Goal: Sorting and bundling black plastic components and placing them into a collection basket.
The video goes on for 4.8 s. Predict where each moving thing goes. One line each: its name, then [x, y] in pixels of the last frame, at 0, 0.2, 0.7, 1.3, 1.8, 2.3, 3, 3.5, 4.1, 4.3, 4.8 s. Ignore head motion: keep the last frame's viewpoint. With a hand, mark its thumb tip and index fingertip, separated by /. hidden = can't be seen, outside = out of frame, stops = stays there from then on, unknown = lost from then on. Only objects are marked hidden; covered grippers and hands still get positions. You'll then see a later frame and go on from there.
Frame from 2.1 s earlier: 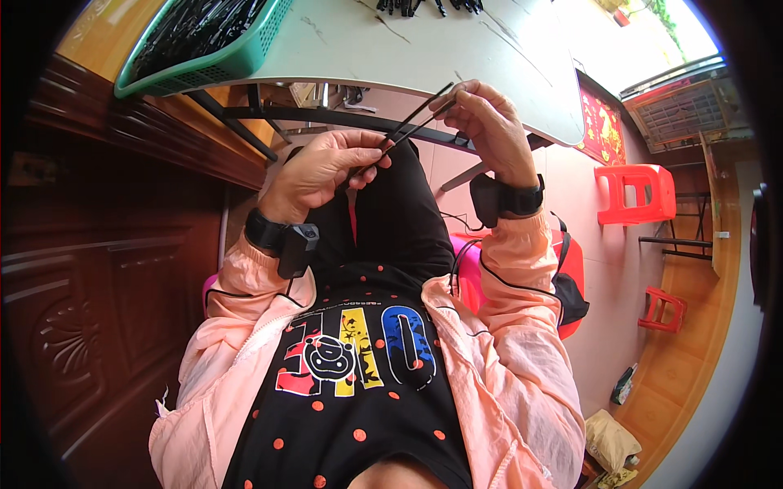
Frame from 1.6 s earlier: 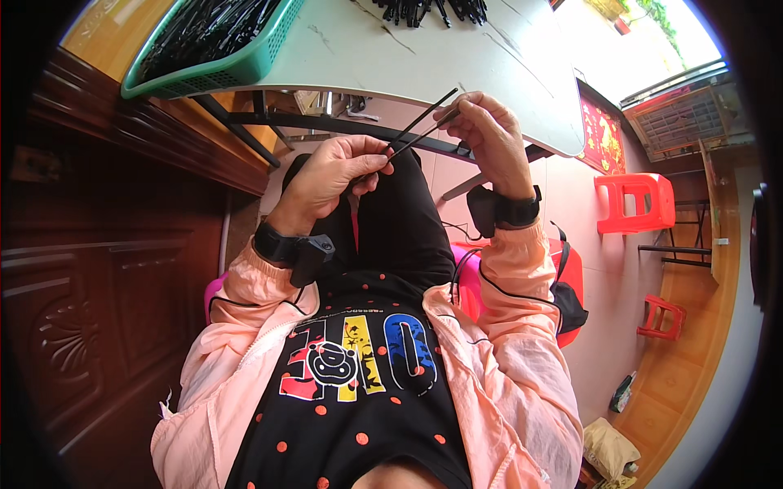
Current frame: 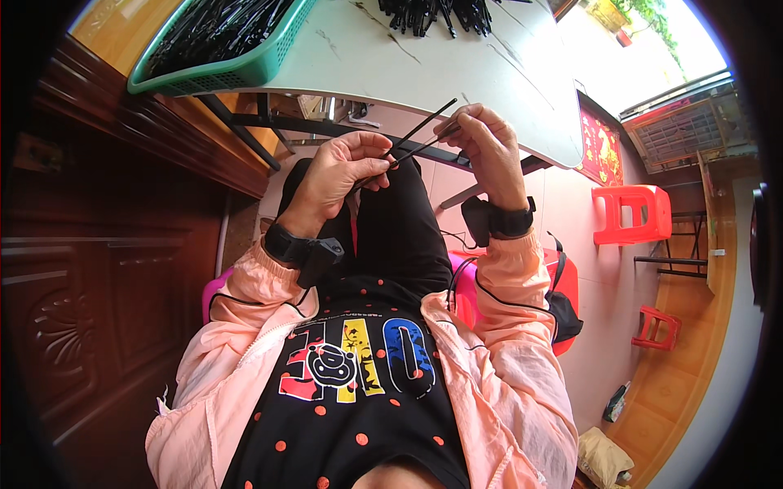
black hinged plastic rib: [410, 143] [410, 144] [402, 134] [290, 38] outside hidden hidden hidden hidden hidden hidden
black hinged plastic rib: hidden hidden hidden hidden hidden hidden hidden [463, 30] [408, 24] [400, 29] [409, 18]
left hand: [384, 163]/[389, 145] [387, 165]/[390, 148] [386, 153]/[383, 141] [268, 35]/[283, 9] [202, 13]/outside outside [364, 23]/[381, 20] [369, 25]/[386, 22] [397, 30]/[413, 31] [395, 29]/[414, 31] [400, 36]/[410, 39]

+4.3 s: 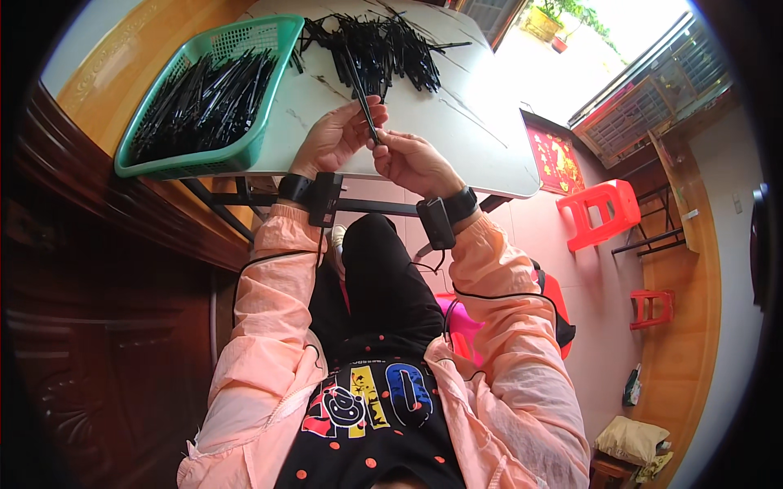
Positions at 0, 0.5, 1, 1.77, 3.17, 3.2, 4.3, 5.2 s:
black hinged plastic rib: [363, 101] [371, 90] [375, 100] hidden [377, 107] [377, 109] [373, 121] [383, 150]
right hand: [385, 131]/[373, 134] [382, 129]/[367, 143] [469, 124]/[463, 124] [505, 147]/[509, 145] [418, 194]/[403, 194] [416, 190]/[398, 191] [427, 185]/[416, 180] [427, 198]/[417, 196]

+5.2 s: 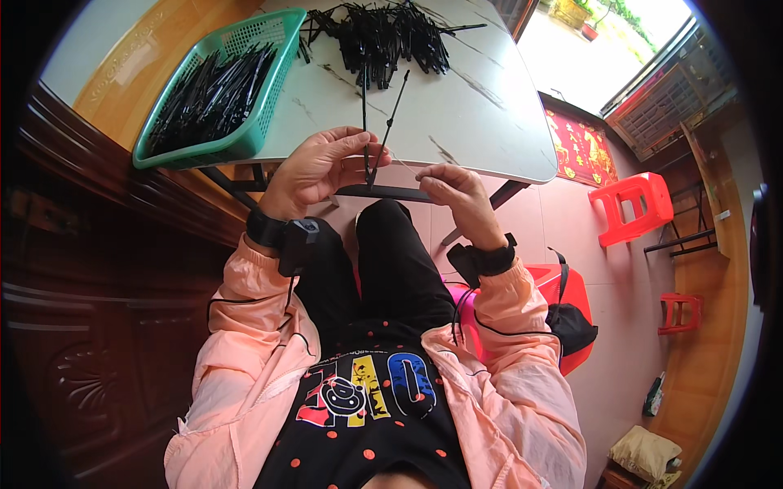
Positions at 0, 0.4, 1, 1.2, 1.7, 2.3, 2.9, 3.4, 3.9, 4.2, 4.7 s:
black hinged plastic rib: [377, 132] [381, 137] [387, 146] [388, 144] [387, 141] [387, 135] [389, 134] [378, 129] [385, 165] [391, 189] [395, 189]
left hand: [365, 133]/[375, 140] [368, 139]/[376, 146] [372, 150]/[382, 153] [376, 159]/[386, 155] [374, 161]/[388, 153] [380, 159]/[393, 145] [380, 151]/[391, 138] [372, 153]/[376, 138] [366, 189]/[374, 171] [352, 226]/[367, 209] [355, 217]/[373, 203]
right hand: [428, 181]/[419, 178] [418, 190]/[411, 191] [416, 194]/[409, 194] [417, 195]/[411, 194] [418, 191]/[413, 190] [421, 187]/[418, 183] [413, 187]/[409, 182] [423, 181]/[420, 176] [435, 188]/[435, 181] [450, 185]/[448, 179] [455, 178]/[445, 179]

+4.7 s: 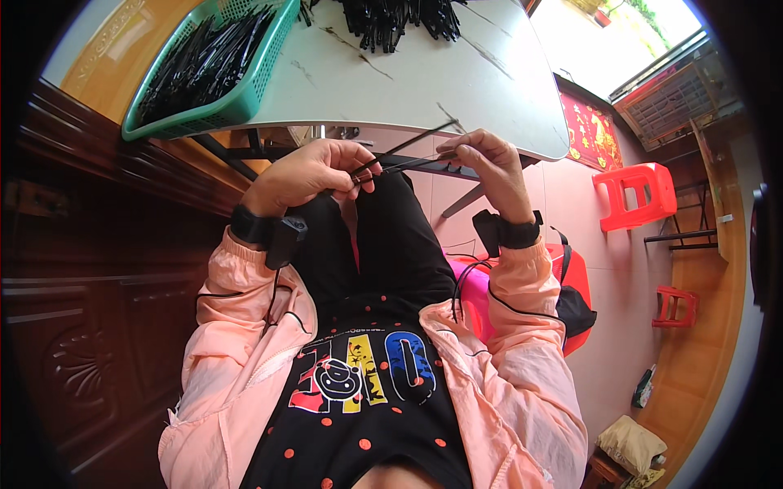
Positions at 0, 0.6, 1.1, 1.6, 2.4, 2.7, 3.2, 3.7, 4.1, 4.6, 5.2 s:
black hinged plastic rib: [399, 156] [397, 155] [400, 155] [402, 153] [361, 97] [226, 25] [205, 34] hidden hidden hidden hidden
pile of black plastic ribs: [395, 18] [395, 18] [395, 18] [395, 18] [395, 18] [395, 18] [395, 18] [395, 18] [395, 18] [395, 18] outside
left hand: [355, 184]/[375, 170] [367, 168]/[375, 168] [370, 169]/[377, 167] [374, 168]/[381, 164] [332, 119]/[352, 112] [212, 52]/[221, 31] [187, 50]/[184, 36] [314, 11]/outside [356, 24]/[365, 23] [348, 15]/[351, 8] [359, 22]/[355, 14]
right hand: [464, 147]/[452, 148] [460, 150]/[454, 152] [461, 150]/[454, 152] [463, 148]/[456, 148] [473, 140]/[460, 128] [470, 141]/[458, 130] [467, 145]/[456, 136] [483, 130]/[473, 121] outside outside [400, 21]/[411, 17]

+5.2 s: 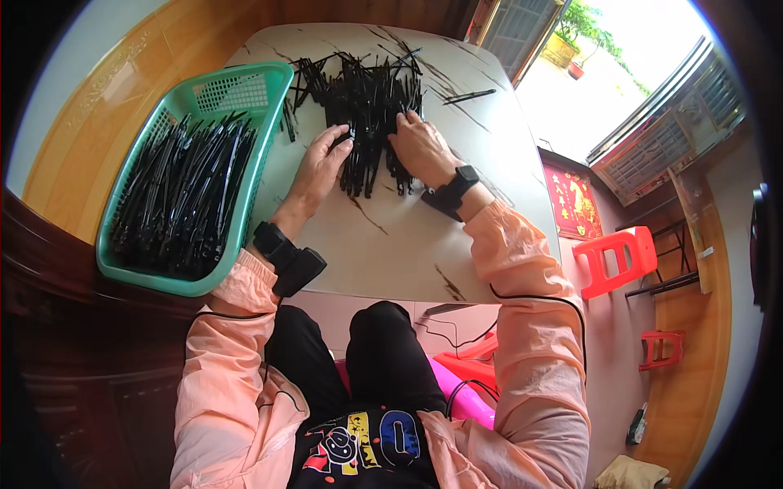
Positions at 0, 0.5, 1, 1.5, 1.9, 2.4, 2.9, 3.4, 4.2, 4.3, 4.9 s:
pile of black plastic ribs: [371, 120] [381, 122] [377, 133] [377, 133] [377, 133] [374, 146] [369, 136] [376, 136] [378, 127] stops
black hinged plastic rib: [470, 95] [470, 95] [457, 109] hidden hidden hidden hidden hidden hidden hidden hidden
left hand: [349, 143]/[344, 126] [346, 145]/[340, 138] [339, 142]/[334, 136] [346, 147]/[341, 138] [351, 152]/[344, 144] [350, 154]/[345, 143] [357, 156]/[336, 136] [379, 183]/[346, 128] [348, 162]/[319, 142] stops
right hand: [392, 136]/[404, 128] [475, 94]/[466, 88] [476, 119]/[475, 119] [347, 106]/[345, 102] [296, 124]/[291, 125] [329, 128]/[331, 125] [341, 115]/[333, 112] [377, 124]/[375, 103] [409, 74]/[410, 62] [403, 73]/[401, 58] [397, 60]/[402, 58]

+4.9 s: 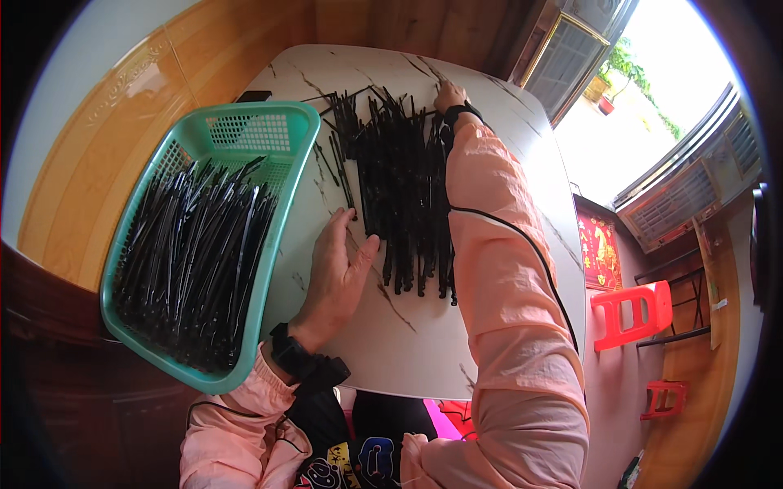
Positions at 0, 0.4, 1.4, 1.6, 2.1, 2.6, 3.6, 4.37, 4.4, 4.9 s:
pile of black plastic ribs: [404, 189] [404, 189] [404, 189] [404, 189] [404, 189] [404, 189] [404, 189] [418, 194] stops
small bunch of black plastic ribs: [434, 111] [459, 77] [492, 67] [462, 187] hidden hidden hidden hidden hidden hidden
black hinged plastic rib: hidden hidden hidden hidden [447, 130] [484, 93] [502, 191] hidden hidden hidden
left hand: [373, 241]/[347, 213] [374, 236]/[348, 208] [373, 217]/[349, 194] [373, 216]/[347, 193] [372, 218]/[347, 197] [374, 216]/[349, 193] [372, 213]/[349, 193] [405, 250]/[375, 199] [406, 255]/[376, 198] unknown
right hand: [433, 97]/[439, 94] [448, 81]/[454, 90] [489, 58]/[476, 59] [450, 162]/[452, 173] [452, 134]/[458, 132] [491, 129]/[486, 125] [533, 195]/[523, 188] [495, 256]/[502, 233] [493, 267]/[501, 239] [471, 262]/[485, 223]

